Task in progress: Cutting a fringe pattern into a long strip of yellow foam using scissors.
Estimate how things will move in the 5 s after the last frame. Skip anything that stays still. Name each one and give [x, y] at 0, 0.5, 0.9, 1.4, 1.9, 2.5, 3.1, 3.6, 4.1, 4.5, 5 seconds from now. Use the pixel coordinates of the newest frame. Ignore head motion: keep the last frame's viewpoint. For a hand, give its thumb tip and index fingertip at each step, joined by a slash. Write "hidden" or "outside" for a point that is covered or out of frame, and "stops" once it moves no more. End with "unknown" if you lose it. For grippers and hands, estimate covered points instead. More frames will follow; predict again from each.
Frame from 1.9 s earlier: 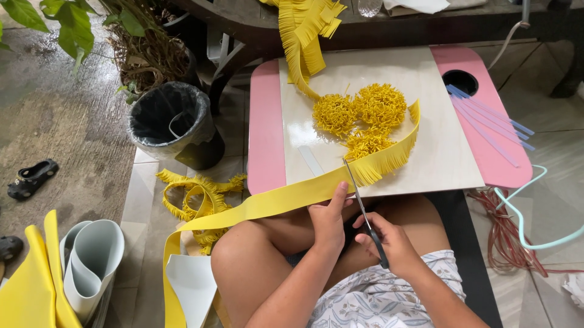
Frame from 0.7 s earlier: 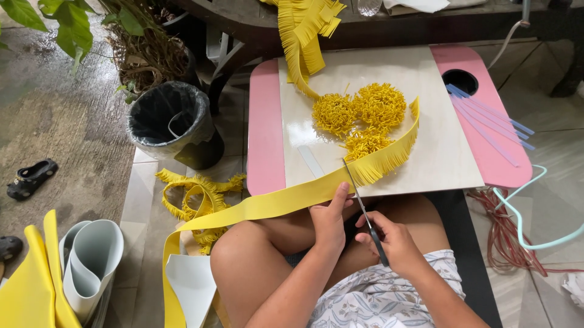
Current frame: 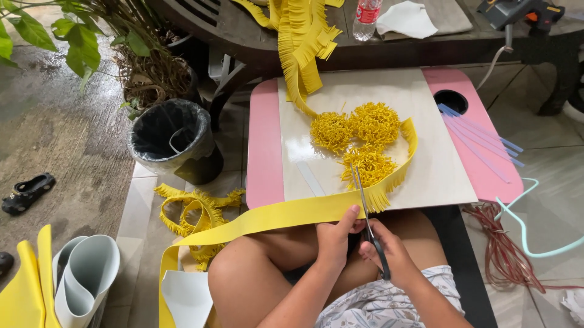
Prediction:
black-handled scissors: [368, 224] [366, 223] [366, 224] [367, 225] [363, 230] stops
left hand: [353, 209]/[352, 209] [353, 210]/[351, 208] [353, 210]/[351, 209] [349, 209]/[349, 206] [342, 203]/[341, 201] [339, 202]/[336, 198] stops
right hand: [362, 243]/[356, 229] [358, 241]/[354, 230] [358, 242]/[354, 230] [359, 242]/[353, 231] [363, 248]/[351, 236] [353, 251]/[355, 244] [349, 253]/[354, 243] stops

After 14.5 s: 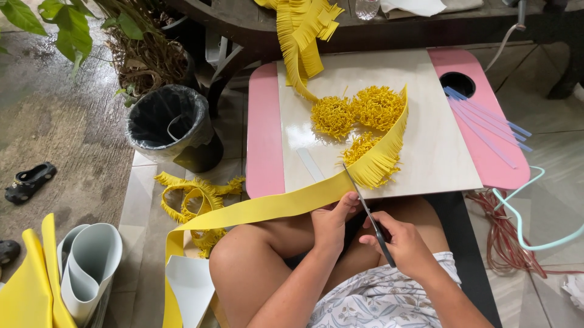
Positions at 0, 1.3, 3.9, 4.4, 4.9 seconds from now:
black-handled scissors: [370, 215] [520, 171] hidden hidden [395, 227]
long yellow foam strip, partly fringed: [308, 198] [352, 133] hidden hidden [340, 202]
yellow foam pom-pom flower: [361, 148] [361, 148] [361, 131] [361, 122] [376, 135]
left hand: [352, 196]/[349, 192] [152, 256]/[138, 221] [381, 127]/[375, 91] [391, 128]/[376, 89] [388, 272]/[390, 248]
right hand: [358, 240]/[367, 229] [490, 193]/[491, 177] unknown

